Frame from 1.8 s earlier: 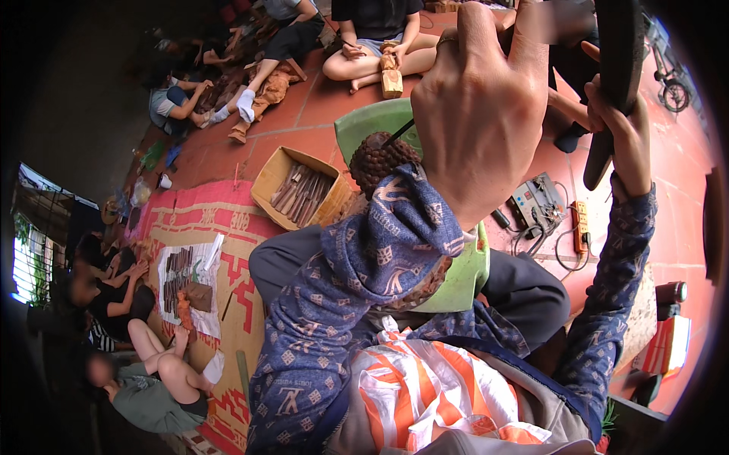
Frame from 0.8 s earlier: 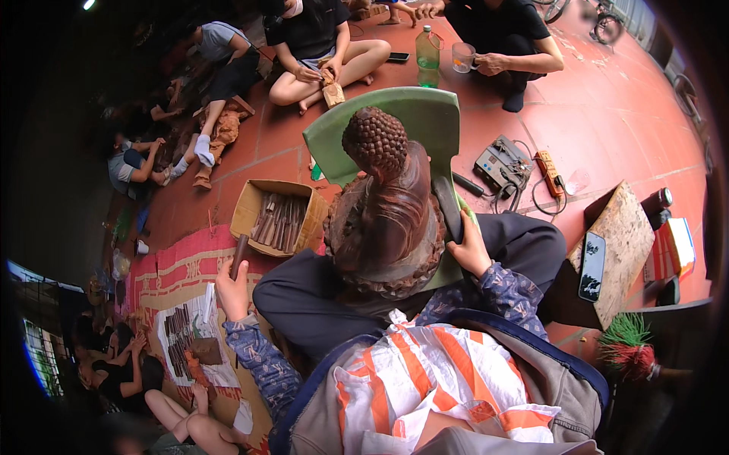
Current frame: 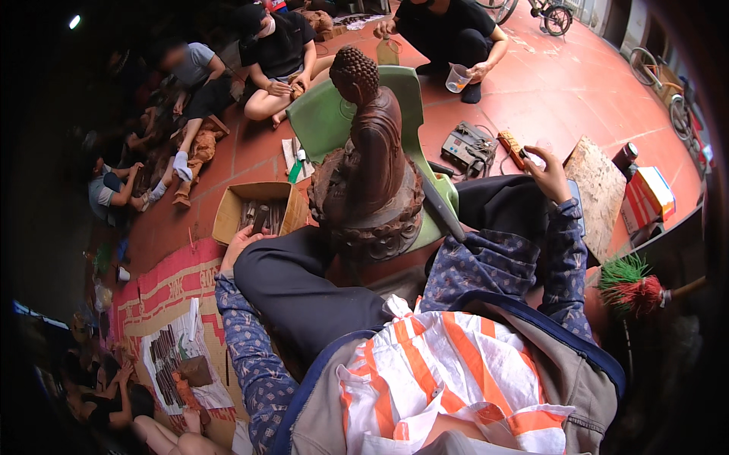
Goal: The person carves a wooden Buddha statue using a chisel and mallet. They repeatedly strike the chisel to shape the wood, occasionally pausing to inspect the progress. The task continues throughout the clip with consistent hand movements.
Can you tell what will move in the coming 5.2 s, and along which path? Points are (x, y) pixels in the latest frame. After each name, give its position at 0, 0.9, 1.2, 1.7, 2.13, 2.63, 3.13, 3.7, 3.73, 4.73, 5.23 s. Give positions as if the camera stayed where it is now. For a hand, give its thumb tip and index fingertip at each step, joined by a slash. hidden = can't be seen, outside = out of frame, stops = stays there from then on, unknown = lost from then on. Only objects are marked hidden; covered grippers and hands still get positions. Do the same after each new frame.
dark-handled carving chisel: (256, 224) (276, 220) (285, 222) (335, 69) (375, 85) (376, 85) (375, 88) (377, 88) (378, 86) hidden hidden
left hand: (260, 234)/(264, 231) (274, 234)/(277, 231) (289, 234)/(287, 236) (331, 79)/(340, 89) (369, 113)/(375, 109) (377, 117)/(387, 111) (368, 120)/(377, 116) (374, 125)/(377, 110) (373, 122)/(377, 110) (376, 109)/(386, 108) (378, 114)/(390, 105)
right hand: (524, 159)/(524, 147) (485, 160)/(486, 175) (472, 162)/(468, 169) (391, 65)/(389, 61) (435, 78)/(412, 78) (446, 149)/(427, 181) (420, 144)/(393, 150) (464, 240)/(469, 230) (460, 240)/(463, 224) (467, 250)/(452, 254) (408, 4)/(404, 9)

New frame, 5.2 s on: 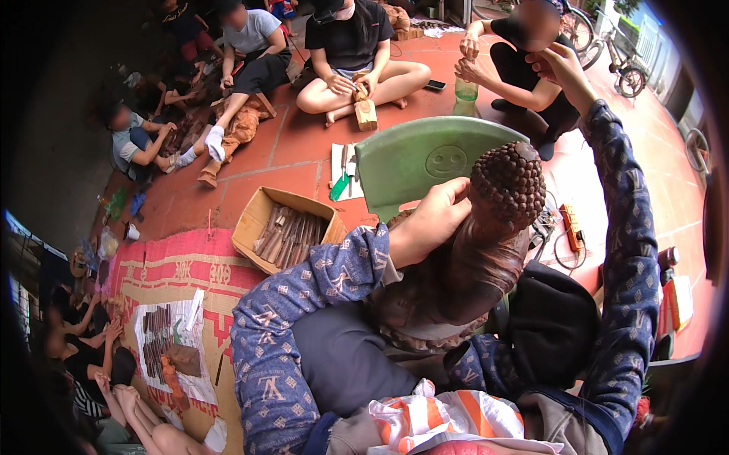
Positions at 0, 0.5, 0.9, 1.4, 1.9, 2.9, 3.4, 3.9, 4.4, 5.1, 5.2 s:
dark-handled carving chisel: hidden (494, 159) (474, 170) hidden hidden hidden hidden hidden hidden hidden hidden
left hand: (480, 200)/(495, 189) (465, 214)/(471, 199) (439, 211)/(451, 205) (485, 188)/(494, 185) (484, 184)/(493, 188) (482, 194)/(488, 192) (481, 198)/(483, 192) (481, 200)/(481, 189) (487, 202)/(481, 190) (481, 197)/(481, 190) (480, 197)/(481, 190)
right hand: (538, 47)/(530, 50) (529, 152)/(527, 148) (520, 185)/(515, 164) (547, 201)/(544, 194) (548, 205)/(545, 199) (545, 199)/(546, 175) stops

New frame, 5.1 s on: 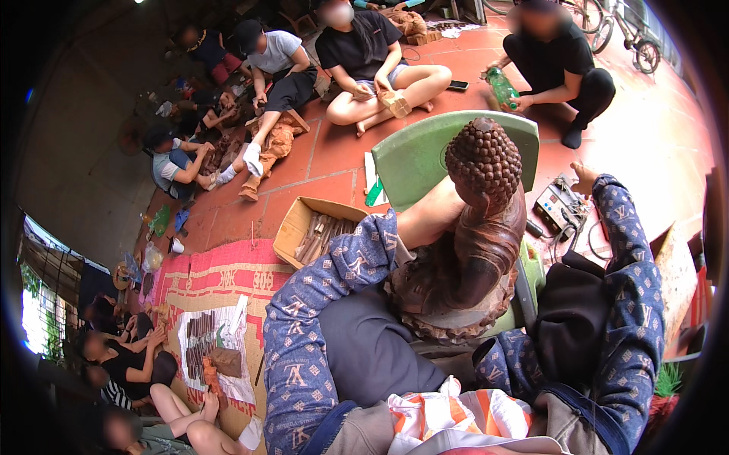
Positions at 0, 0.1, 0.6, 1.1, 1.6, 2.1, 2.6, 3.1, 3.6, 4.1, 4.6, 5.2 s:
left hand: (488, 185)/(492, 179) (487, 185)/(492, 180) (487, 187)/(491, 181) (486, 183)/(491, 178) (490, 180)/(497, 179) (489, 180)/(497, 178) (488, 180)/(496, 179) (488, 183)/(495, 180) (490, 181)/(496, 178) (488, 181)/(494, 182) (476, 198)/(485, 190) (472, 203)/(480, 189)

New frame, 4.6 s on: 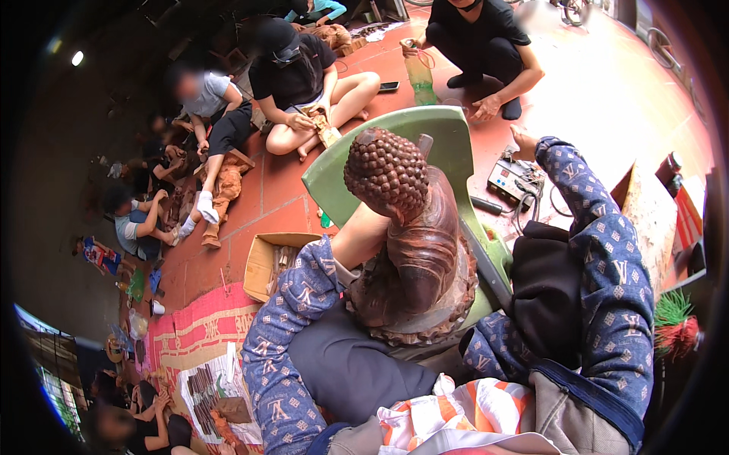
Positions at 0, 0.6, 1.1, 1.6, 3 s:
clear plastic cup: hidden (467, 101) (467, 101) (512, 90) (508, 102)
right hand: (512, 156)/(512, 125) (509, 158)/(512, 131) (497, 142)/(512, 112) (490, 102)/(532, 93) (483, 165)/(521, 54)

